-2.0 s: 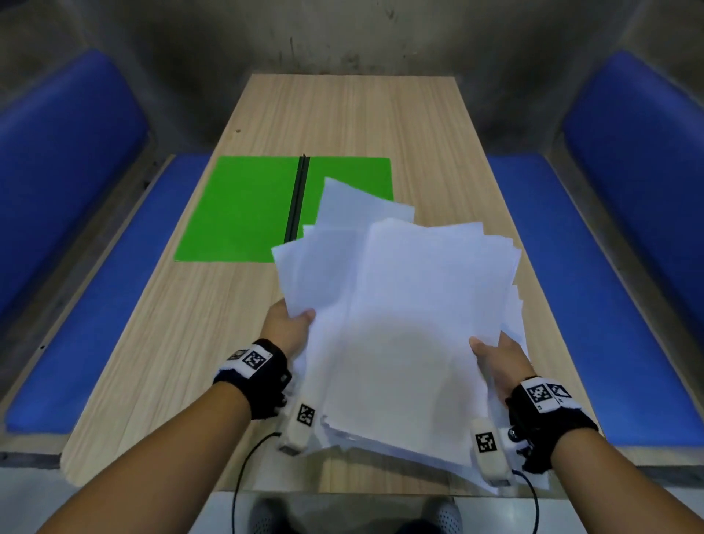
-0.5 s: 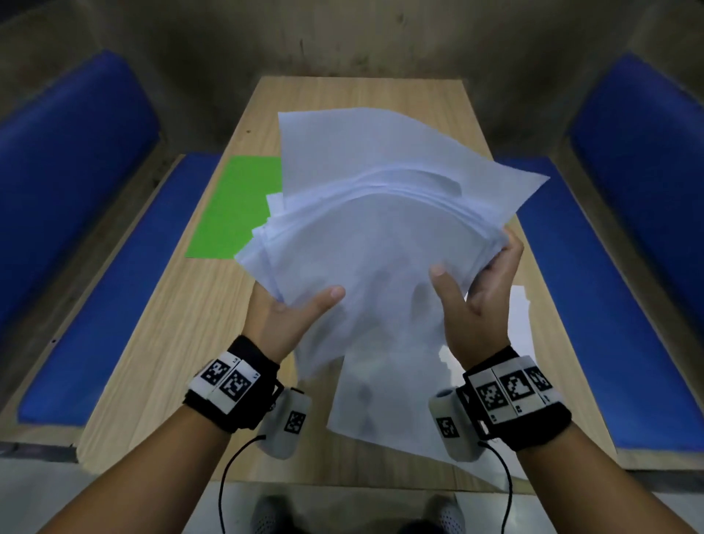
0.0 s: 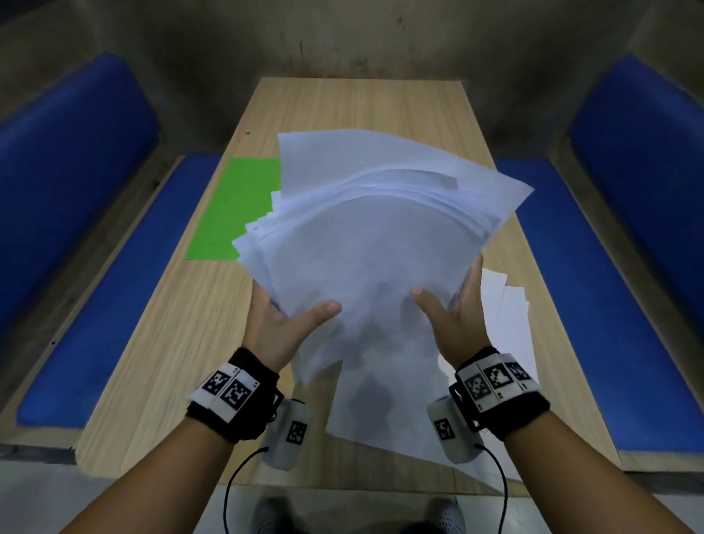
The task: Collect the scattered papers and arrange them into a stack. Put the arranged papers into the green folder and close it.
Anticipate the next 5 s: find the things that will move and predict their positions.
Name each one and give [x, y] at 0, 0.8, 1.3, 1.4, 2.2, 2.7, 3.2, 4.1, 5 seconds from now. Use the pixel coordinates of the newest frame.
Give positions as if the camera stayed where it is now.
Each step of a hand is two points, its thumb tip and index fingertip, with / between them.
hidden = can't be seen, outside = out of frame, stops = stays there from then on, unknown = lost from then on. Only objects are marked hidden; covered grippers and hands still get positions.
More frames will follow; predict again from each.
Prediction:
stack of white papers: [376, 264] [416, 358] [411, 356] [411, 358] [399, 358] [397, 208] [374, 253] [374, 234] [365, 259]
left hand: [337, 304]/[316, 260] [333, 336]/[326, 324] [368, 343]/[347, 328] [363, 343]/[339, 327] [355, 339]/[356, 326] [314, 283]/[313, 266] [315, 276]/[298, 233] [309, 267]/[300, 240] [313, 255]/[260, 216]
right hand: [416, 284]/[455, 238] [505, 349]/[530, 351] [447, 347]/[486, 333] [456, 343]/[493, 338] [443, 352]/[438, 333] [443, 269]/[451, 241] [445, 241]/[487, 209] [449, 266]/[450, 252] [412, 277]/[449, 244]

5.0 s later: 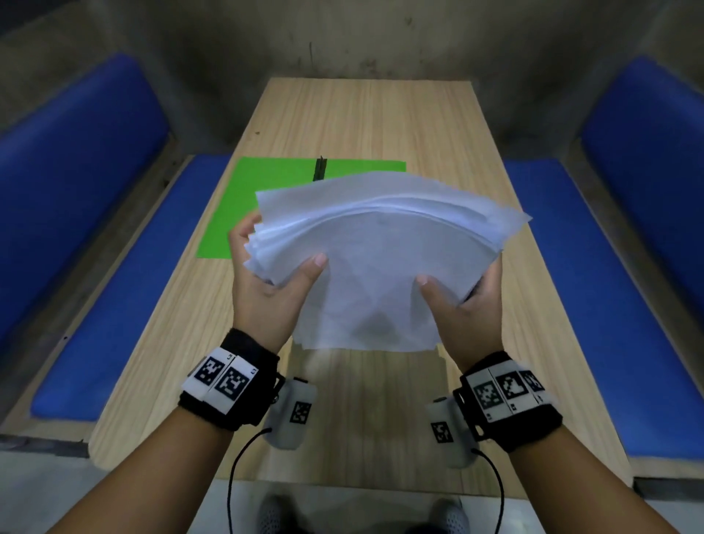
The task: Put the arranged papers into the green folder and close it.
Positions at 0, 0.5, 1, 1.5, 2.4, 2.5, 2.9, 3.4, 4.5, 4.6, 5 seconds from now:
stack of white papers: [376, 259] [395, 268] [392, 270] [366, 259] [362, 292] [362, 289] [368, 287] [371, 291] [370, 278] [370, 286] [372, 293]
left hand: [325, 254]/[273, 215] [386, 242]/[393, 164] [378, 229]/[428, 161] [293, 203]/[312, 191] [274, 276]/[244, 265] [269, 261]/[245, 256] [268, 248]/[261, 267] [264, 252]/[260, 259] [266, 290]/[268, 262] [260, 294]/[264, 270] [270, 303]/[272, 286]
right hand: [422, 277]/[460, 244] [426, 273]/[437, 258] [430, 275]/[436, 260] [462, 293]/[457, 291] [440, 284]/[475, 265] [448, 265]/[473, 256] [471, 239]/[482, 271] [478, 251]/[478, 258] [464, 285]/[462, 263] [470, 291]/[472, 270] [469, 300]/[467, 278]

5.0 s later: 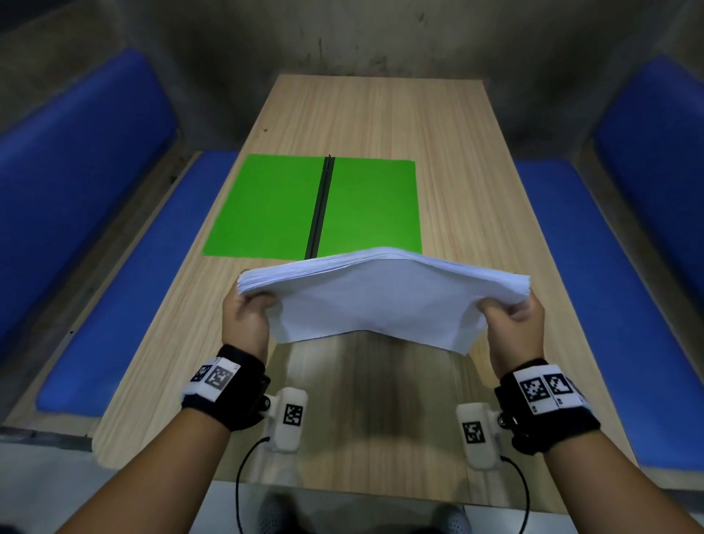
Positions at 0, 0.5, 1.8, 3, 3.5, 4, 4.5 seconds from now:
stack of white papers: [381, 296] [379, 300] [380, 300] [411, 244] [398, 268] stops
left hand: [277, 304]/[279, 287] [274, 256]/[254, 250] [345, 255]/[322, 206] [339, 255]/[343, 241] [331, 280]/[304, 247] [314, 224]/[314, 192] [321, 259]/[320, 231]
right hand: [481, 305]/[479, 283] [494, 264]/[488, 283] [474, 307]/[479, 290] [471, 255]/[475, 228] [462, 266]/[495, 229] [485, 239]/[493, 189] [470, 256]/[466, 230]

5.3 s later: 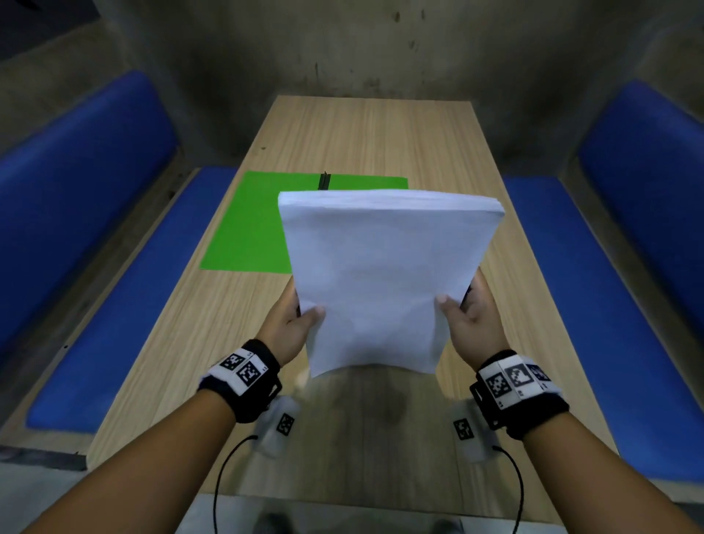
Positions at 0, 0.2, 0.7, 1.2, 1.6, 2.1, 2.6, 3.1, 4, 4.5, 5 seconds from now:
stack of white papers: [383, 279] [385, 295] [366, 337] [386, 324] [398, 321] [394, 328] [393, 342] [394, 344] [417, 347] hidden hidden
green folder with black spine: [255, 220] [255, 220] [255, 220] [315, 219] [317, 233] [331, 329] [332, 341] [331, 343] [386, 341] [402, 346] [400, 336]
left hand: [324, 306]/[319, 273] [322, 311]/[322, 276] [320, 345]/[327, 312] [297, 267]/[299, 248] [306, 288]/[307, 268] [314, 415]/[318, 377] [315, 428]/[319, 388] [247, 388]/[222, 367] [344, 379]/[353, 364] [347, 390]/[329, 367] [349, 388]/[345, 364]
right hand: [441, 295]/[443, 263] [445, 290]/[443, 255] [423, 365]/[412, 341] [438, 368]/[431, 343] [451, 371]/[442, 346] [441, 356]/[438, 332] [439, 362]/[436, 341] [443, 350]/[462, 337] [468, 336]/[465, 351] [447, 371]/[454, 351] [446, 371]/[459, 341]

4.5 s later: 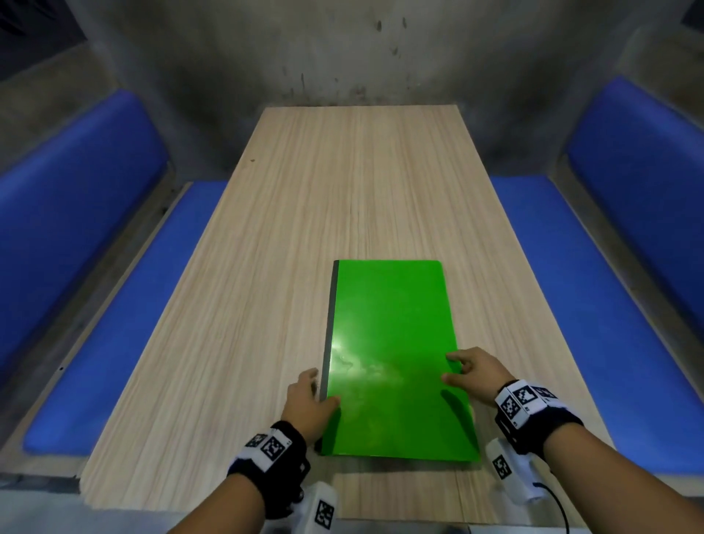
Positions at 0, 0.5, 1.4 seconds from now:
green folder with black spine: [393, 355] [390, 344] [278, 272]
left hand: [341, 400]/[323, 378] [343, 398]/[338, 375] [243, 310]/[234, 304]
right hand: [441, 376]/[448, 356] [440, 377]/[452, 345] [322, 308]/[337, 297]

